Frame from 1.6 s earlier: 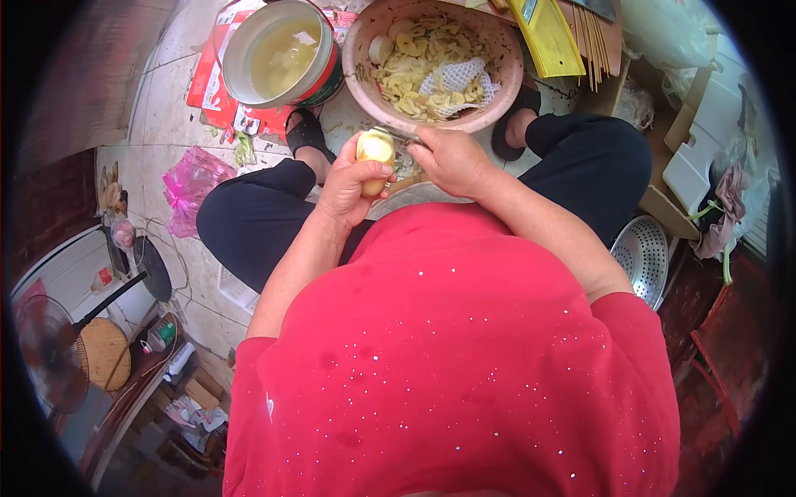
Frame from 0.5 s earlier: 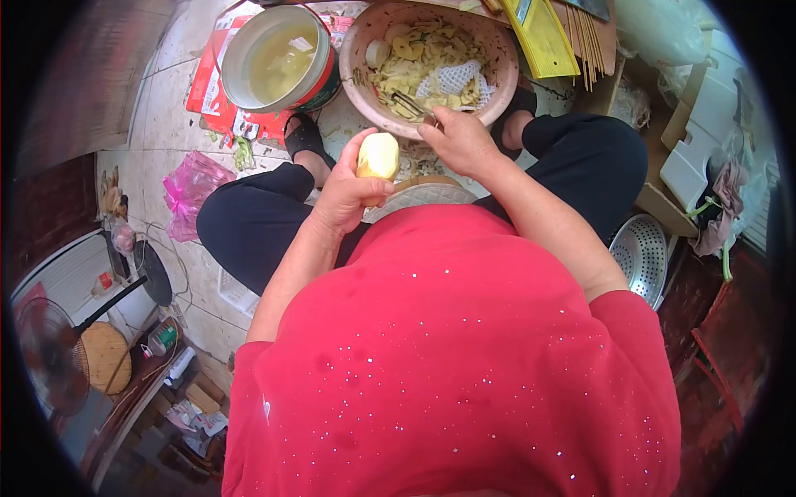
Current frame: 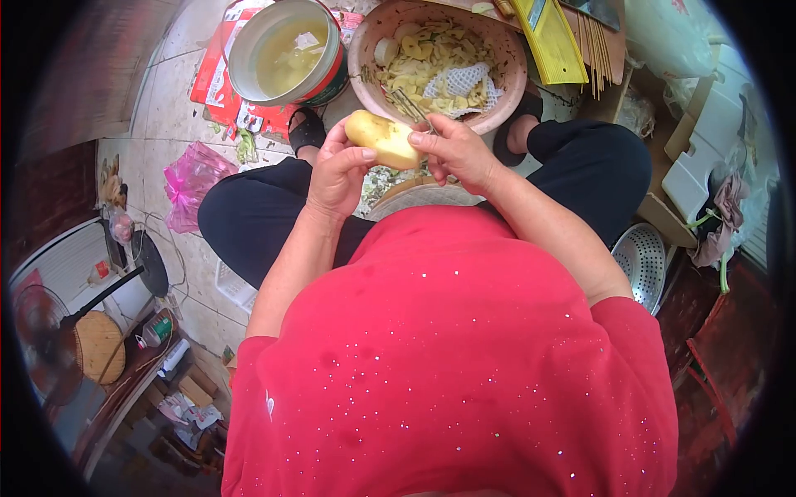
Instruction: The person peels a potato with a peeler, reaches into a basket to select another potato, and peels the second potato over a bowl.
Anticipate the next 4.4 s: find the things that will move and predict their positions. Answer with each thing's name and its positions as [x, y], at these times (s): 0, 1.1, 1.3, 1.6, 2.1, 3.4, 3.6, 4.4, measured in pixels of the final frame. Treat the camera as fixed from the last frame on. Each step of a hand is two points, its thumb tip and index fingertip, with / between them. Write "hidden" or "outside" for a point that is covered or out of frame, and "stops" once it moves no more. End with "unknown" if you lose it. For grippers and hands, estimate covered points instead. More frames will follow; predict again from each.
oblong potato: [383, 139] [377, 160] [381, 157] [380, 158] [386, 163] [376, 162] [380, 157] [393, 169]
metal vegetable peeler: [412, 109] [411, 112] [384, 156] [421, 112] [427, 104] [397, 135] [393, 140] [423, 127]
left hand: [370, 149]/[367, 115] [395, 172]/[389, 141] [400, 174]/[387, 136] [393, 171]/[379, 132] [384, 173]/[390, 131] [381, 156]/[383, 140] [383, 155]/[389, 139] [403, 199]/[402, 149]
right hand: [411, 138]/[410, 139] [431, 127]/[440, 130] [407, 168]/[416, 168] [434, 128]/[443, 133] [437, 122]/[446, 125] [415, 152]/[426, 152] [412, 158]/[424, 158] [436, 142]/[446, 145]

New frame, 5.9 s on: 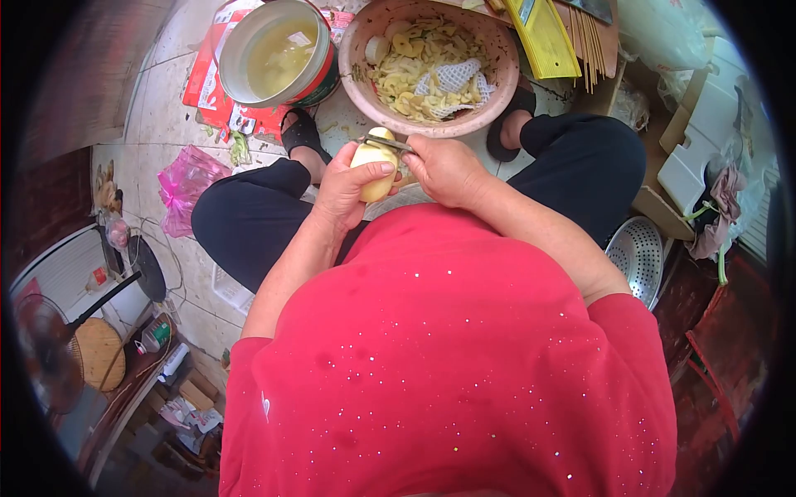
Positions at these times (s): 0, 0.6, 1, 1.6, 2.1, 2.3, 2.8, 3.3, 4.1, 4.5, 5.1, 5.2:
metal vegetable peeler: [387, 144] [394, 139] [388, 137] [385, 147] [380, 148] [380, 154] [392, 129] [409, 117] [389, 136] [412, 112] [406, 115] [395, 134]
left hand: [387, 164]/[380, 140] [393, 173]/[379, 135] [382, 163]/[374, 134] [388, 174]/[378, 136] [369, 157]/[374, 135] [390, 171]/[389, 151] [383, 181]/[373, 139] [376, 185]/[378, 135] [384, 176]/[372, 137] [379, 179]/[370, 134] [366, 182]/[376, 140] [369, 178]/[376, 140]
right hand: [407, 158]/[418, 155] [412, 154]/[422, 155] [409, 154]/[419, 153] [405, 163]/[412, 159] [402, 164]/[410, 159] [404, 166]/[413, 161] [406, 149]/[414, 145] [421, 136]/[428, 137] [405, 152]/[413, 151] [420, 132]/[428, 136] [419, 136]/[426, 136] [414, 150]/[422, 148]

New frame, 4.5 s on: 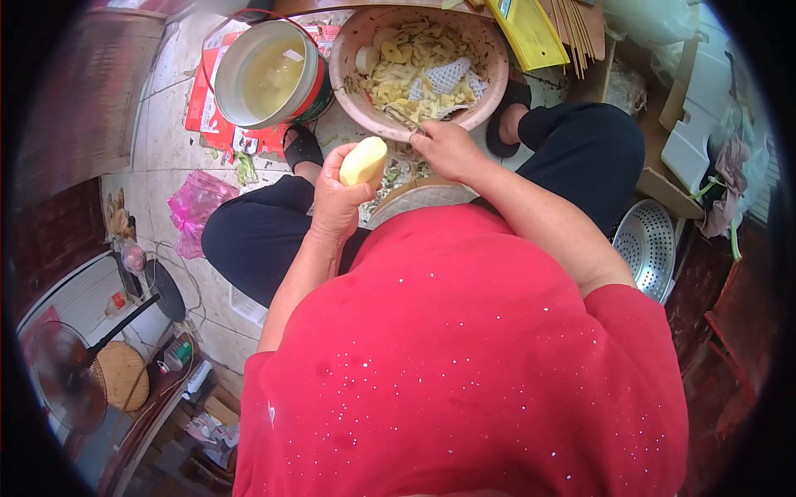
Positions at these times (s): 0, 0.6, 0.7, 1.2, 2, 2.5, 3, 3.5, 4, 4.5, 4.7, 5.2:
oblong potato: [363, 164] [362, 169] [365, 169] [364, 170] [378, 182] [300, 119] [256, 87] hidden hidden hidden hidden hidden
metal vegetable peeler: [402, 119] [395, 124] [385, 143] [384, 143] [396, 143] [397, 125] [387, 130] [395, 119] [365, 136] [361, 134] [353, 130] [365, 140]
large oval potato: hidden hidden hidden hidden hidden hidden hidden [307, 286] [313, 279] [230, 292] [147, 331] [312, 173]
left hand: [375, 189]/[362, 146] [362, 193]/[369, 151] [365, 189]/[369, 151] [362, 190]/[368, 153] [370, 202]/[386, 156] [298, 111]/[306, 111] [222, 119]/[223, 103] [253, 281]/[253, 280] [325, 276]/[317, 277] [248, 292]/[242, 275] [173, 319]/[158, 278] [318, 162]/[335, 126]
right hand: [412, 138]/[422, 142] [410, 143]/[418, 142] [405, 158]/[414, 155] [406, 158]/[415, 155] [410, 158]/[420, 155] [405, 142]/[411, 138] [397, 152]/[404, 146] [404, 124]/[411, 125] [373, 152]/[382, 154] [373, 153]/[380, 154] [365, 151]/[371, 154] [386, 165]/[390, 155]

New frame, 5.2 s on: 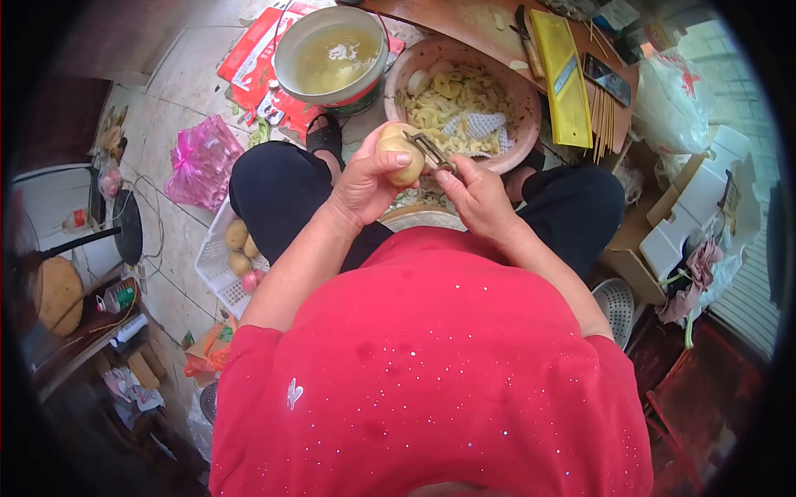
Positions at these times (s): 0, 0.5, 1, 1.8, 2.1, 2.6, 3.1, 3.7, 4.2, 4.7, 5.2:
metal vegetable peeler: [429, 149] [460, 152] [454, 153] [410, 170] [449, 149] [414, 164] [422, 159] [427, 161] [422, 160] [415, 163] [434, 151]
large oval potato: [399, 154] [434, 182] [427, 183] [413, 168] [416, 179] [411, 175] [411, 174] [417, 176] [416, 172] stops
left hand: [398, 149]/[412, 126] [431, 211]/[438, 157] [427, 207]/[424, 155] [421, 193]/[408, 154] [414, 209]/[413, 163] [411, 193]/[408, 163] [414, 187]/[408, 156] [416, 206]/[408, 160] [422, 186]/[408, 157] [415, 181]/[404, 154] [415, 172]/[402, 138]
right hand: [441, 177]/[444, 171] [462, 165]/[466, 170] [456, 165]/[463, 170] [428, 189]/[434, 188] [457, 170]/[462, 171] [432, 180]/[440, 180] [435, 180]/[440, 179] [441, 181]/[446, 182] [435, 181]/[440, 180] [435, 181]/[441, 181] [447, 171]/[449, 170]

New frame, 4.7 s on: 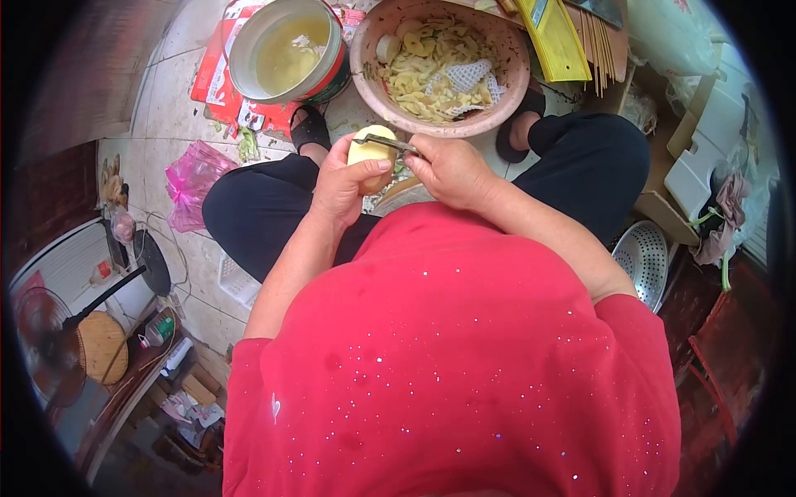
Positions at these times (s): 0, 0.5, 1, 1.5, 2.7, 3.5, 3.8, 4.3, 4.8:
metal vegetable peeler: [384, 143] [405, 123] [413, 120] [412, 117] [423, 113] [379, 154] [423, 113] [431, 115] [431, 120]
left hand: [387, 164]/[373, 135] [380, 156]/[365, 119] [394, 183]/[375, 130] [386, 185]/[383, 128] [388, 180]/[387, 124] [383, 163]/[380, 133] [376, 174]/[384, 135] [385, 176]/[389, 131] [392, 175]/[386, 140]
right hand: [411, 158]/[420, 155] [423, 143]/[428, 140] [427, 138]/[434, 137] [425, 137]/[433, 135] [435, 130]/[441, 131] [403, 170]/[411, 166] [430, 132]/[438, 131] [431, 132]/[437, 136] [440, 133]/[449, 136]

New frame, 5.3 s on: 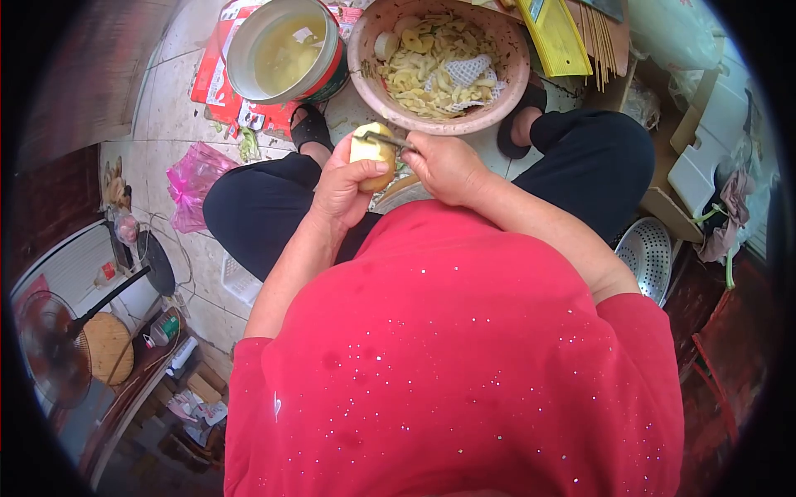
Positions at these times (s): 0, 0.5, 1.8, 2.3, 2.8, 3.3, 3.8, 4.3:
metal vegetable peeler: [386, 140] [383, 149] [414, 139] [414, 143] [420, 148] [380, 156] [403, 123] [405, 114]
left hand: [383, 168]/[376, 130] [393, 166]/[374, 135] [386, 170]/[360, 138] [398, 170]/[366, 134] [384, 163]/[353, 131] [389, 164]/[368, 124] [388, 174]/[374, 130] [368, 166]/[372, 130]
right hand: [406, 158]/[415, 153] [407, 161]/[416, 157] [423, 150]/[433, 151] [424, 154]/[433, 153] [433, 160]/[441, 158] [406, 168]/[416, 161] [420, 142]/[429, 140] [418, 135]/[429, 137]

